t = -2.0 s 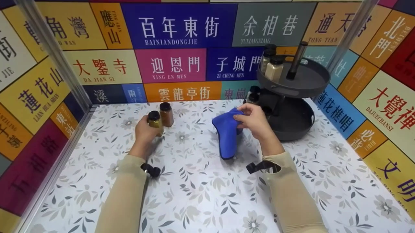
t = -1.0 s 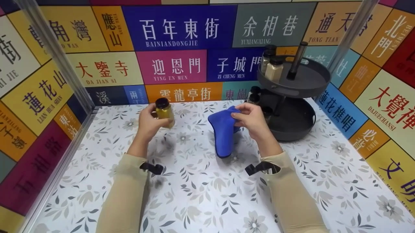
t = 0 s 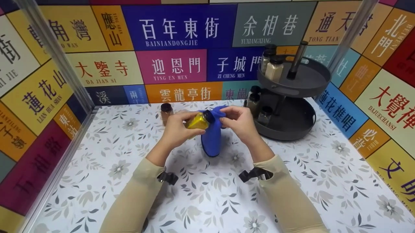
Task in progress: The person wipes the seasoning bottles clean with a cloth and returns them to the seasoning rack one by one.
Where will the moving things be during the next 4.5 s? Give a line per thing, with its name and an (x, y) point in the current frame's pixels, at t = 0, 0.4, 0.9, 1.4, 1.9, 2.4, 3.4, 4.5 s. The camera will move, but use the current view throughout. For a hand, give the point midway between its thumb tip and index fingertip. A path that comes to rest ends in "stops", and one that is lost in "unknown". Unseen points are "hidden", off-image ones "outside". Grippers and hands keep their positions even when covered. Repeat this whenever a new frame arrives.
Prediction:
yellow seasoning bottle with black cap: (199, 121) (200, 124) (202, 126) (200, 123) (202, 124) (203, 126) (206, 128) (201, 125)
blue cloth: (213, 134) (215, 137) (220, 139) (214, 142) (219, 141) (216, 142) (222, 141) (221, 143)
left hand: (207, 119) (206, 121) (207, 124) (206, 121) (207, 122) (208, 124) (210, 127) (207, 124)

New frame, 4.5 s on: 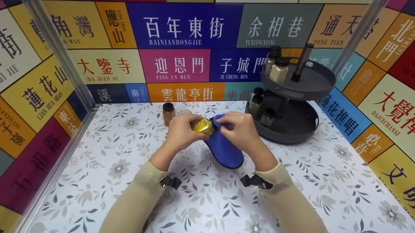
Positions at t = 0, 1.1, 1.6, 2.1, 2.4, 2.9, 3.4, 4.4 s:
yellow seasoning bottle with black cap: (204, 126) (203, 125) (208, 130) (206, 125) (207, 124) (208, 123) (198, 115) (207, 123)
blue cloth: (224, 145) (221, 147) (226, 147) (219, 142) (222, 139) (222, 136) (207, 143) (220, 139)
left hand: (211, 125) (210, 122) (215, 128) (212, 120) (213, 118) (214, 118) (203, 108) (212, 118)
right hand: (224, 120) (224, 122) (226, 120) (227, 114) (226, 111) (223, 112) (214, 122) (221, 114)

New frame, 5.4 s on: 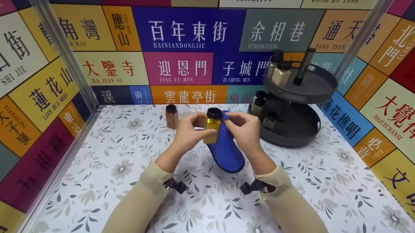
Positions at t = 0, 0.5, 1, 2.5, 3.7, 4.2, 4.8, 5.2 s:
yellow seasoning bottle with black cap: (213, 126) (210, 124) (205, 117) (204, 119) (206, 122) (207, 122) (209, 131) (200, 137)
blue cloth: (226, 145) (222, 146) (209, 155) (211, 157) (216, 151) (215, 153) (228, 135) (229, 134)
left hand: (218, 120) (215, 118) (209, 111) (208, 114) (211, 117) (211, 118) (212, 129) (202, 133)
right hand: (227, 114) (224, 115) (216, 124) (215, 125) (219, 121) (219, 123) (237, 108) (242, 106)

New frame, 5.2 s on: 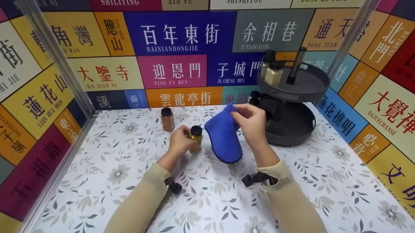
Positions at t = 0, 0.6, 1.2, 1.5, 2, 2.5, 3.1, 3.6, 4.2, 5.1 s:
yellow seasoning bottle with black cap: (196, 138) (195, 140) (198, 137) (199, 126) (198, 122) (200, 123) (205, 128) (206, 130) (204, 127) (204, 127)
blue cloth: (224, 135) (223, 137) (220, 136) (223, 138) (210, 151) (211, 153) (220, 148) (223, 145) (217, 152) (219, 148)
left hand: (198, 135) (199, 135) (201, 134) (203, 124) (203, 118) (205, 118) (210, 124) (212, 126) (209, 122) (211, 121)
right hand: (236, 107) (232, 109) (231, 110) (229, 111) (214, 123) (214, 125) (219, 118) (220, 115) (217, 120) (218, 119)

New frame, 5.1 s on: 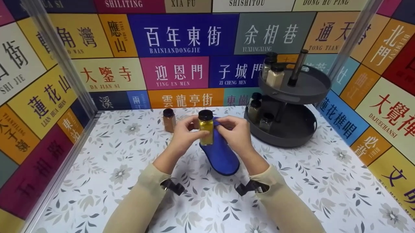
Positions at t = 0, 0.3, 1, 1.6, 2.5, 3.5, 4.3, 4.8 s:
blue cloth: (220, 149) (225, 142) (213, 152) (216, 152) (215, 154) (223, 145) (212, 155) (214, 153)

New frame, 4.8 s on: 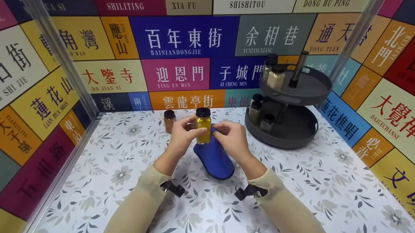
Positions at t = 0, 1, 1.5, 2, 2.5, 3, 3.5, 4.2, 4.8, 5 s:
yellow seasoning bottle with black cap: (204, 126) (201, 123) (202, 134) (201, 142) (204, 143) (202, 141) (198, 123) (202, 124) (209, 132) (208, 131)
blue cloth: (215, 155) (207, 159) (227, 137) (229, 135) (227, 137) (227, 137) (223, 142) (215, 157) (226, 144) (223, 147)
left hand: (209, 120) (206, 118) (206, 130) (204, 137) (205, 137) (206, 137) (203, 120) (207, 120) (214, 128) (212, 127)
right hand: (216, 126) (214, 129) (237, 111) (243, 108) (239, 110) (238, 110) (228, 116) (217, 126) (223, 116) (221, 119)

